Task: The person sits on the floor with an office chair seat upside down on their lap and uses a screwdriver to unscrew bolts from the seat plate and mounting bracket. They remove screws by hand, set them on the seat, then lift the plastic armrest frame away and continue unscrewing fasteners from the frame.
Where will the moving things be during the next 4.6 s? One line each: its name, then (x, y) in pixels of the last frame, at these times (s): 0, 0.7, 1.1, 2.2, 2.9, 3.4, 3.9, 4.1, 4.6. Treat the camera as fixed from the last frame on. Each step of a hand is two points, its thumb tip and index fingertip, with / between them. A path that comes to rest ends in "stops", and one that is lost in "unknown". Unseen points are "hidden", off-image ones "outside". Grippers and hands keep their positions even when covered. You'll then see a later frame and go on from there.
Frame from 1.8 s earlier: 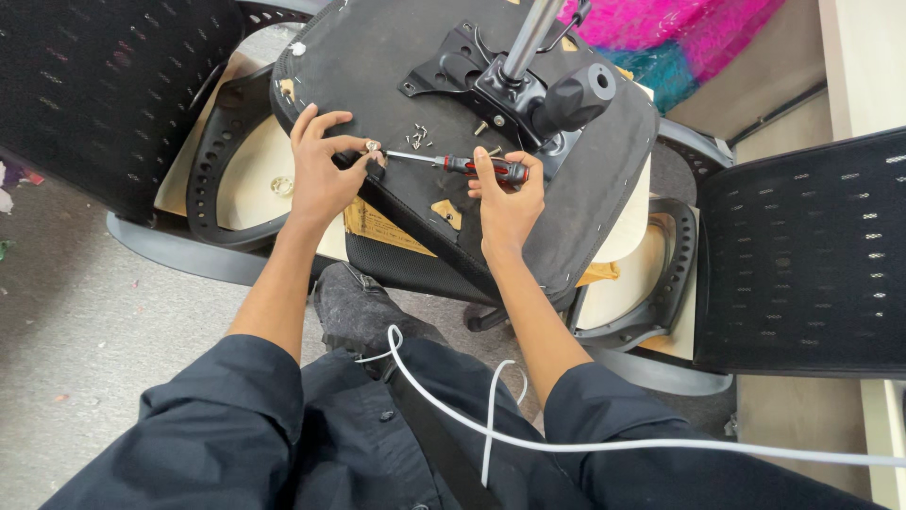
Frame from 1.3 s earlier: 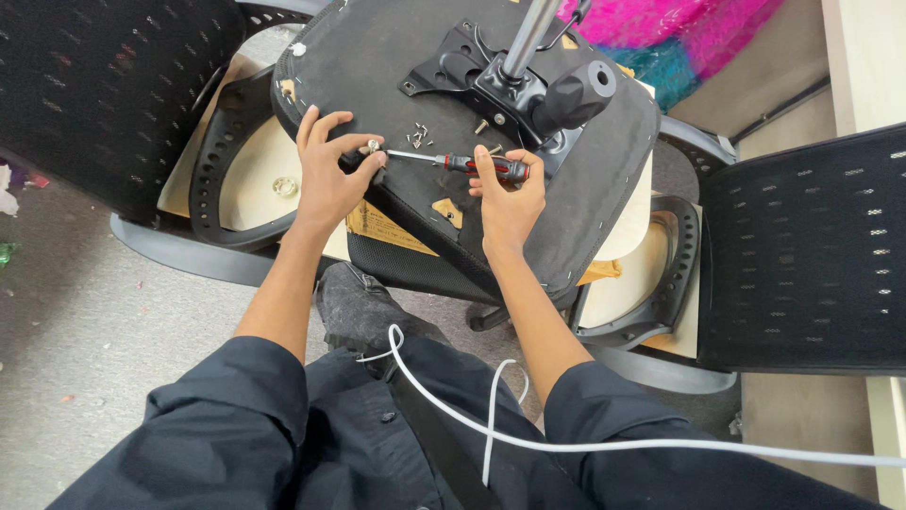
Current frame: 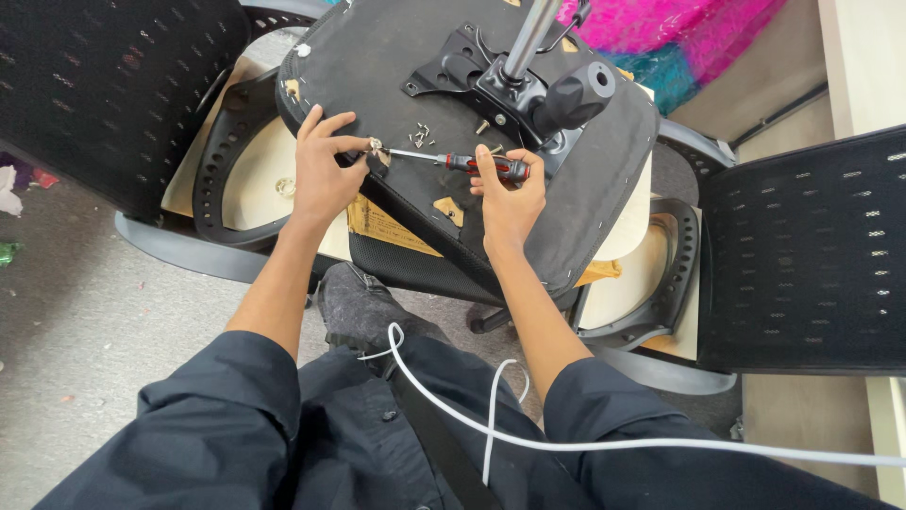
red and black screwdriver: (460, 162) (461, 163) (462, 163) (477, 167) (494, 230) (508, 226) (514, 225) (512, 230) (511, 237)
silver bolt with washer: (374, 144) (376, 144) (376, 143) (378, 132) (448, 161) (481, 173) (484, 157) (470, 151) (470, 151)
left hand: (366, 159)/(372, 141) (366, 161)/(375, 143) (382, 155)/(369, 144) (380, 143)/(376, 130) (433, 161)/(443, 149) (413, 157)/(417, 147) (407, 169)/(412, 163) (407, 170)/(412, 163) (410, 178)/(416, 169)
right hand: (482, 150)/(505, 153) (483, 150)/(506, 155) (483, 150)/(506, 154) (514, 152)/(530, 155) (470, 161)/(472, 179) (483, 169)/(485, 172) (486, 171)/(492, 162) (496, 174)/(496, 172) (498, 186)/(500, 185)

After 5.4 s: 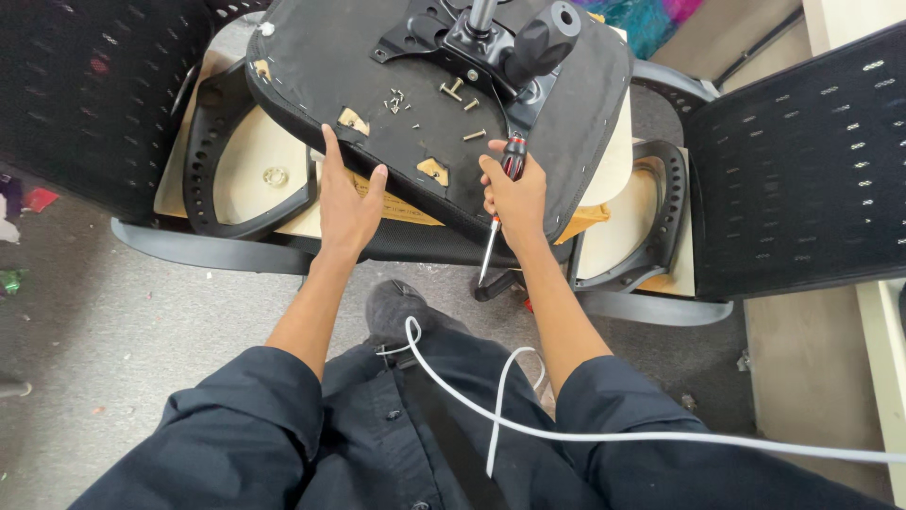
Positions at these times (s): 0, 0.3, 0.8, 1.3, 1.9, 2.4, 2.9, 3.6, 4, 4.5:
red and black screwdriver: (500, 207) (497, 217) (488, 252) (491, 295) (591, 314) (611, 287) (598, 303) (606, 312) (619, 312) (624, 316)
black perforated plastic armrest frame: (674, 211) (674, 211) (674, 211) (674, 211) (663, 248) (690, 221) (680, 225) (670, 229) stops
left hand: (384, 172)/(319, 123) (384, 188)/(327, 159) (414, 245)/(395, 227) (440, 290)/(435, 277) (499, 300)/(493, 293) (583, 287)/(568, 276) (576, 285)/(557, 269) (576, 287)/(557, 274) (595, 282)/(551, 271) (610, 273)/(576, 270)
right hand: (484, 161)/(492, 147) (477, 177)/(485, 166) (465, 206)/(470, 200) (481, 236)/(475, 243) (609, 285)/(619, 282) (627, 267)/(633, 274) (605, 279)/(612, 284) (609, 284)/(615, 294) (622, 282)/(628, 289) (629, 283)/(639, 294)

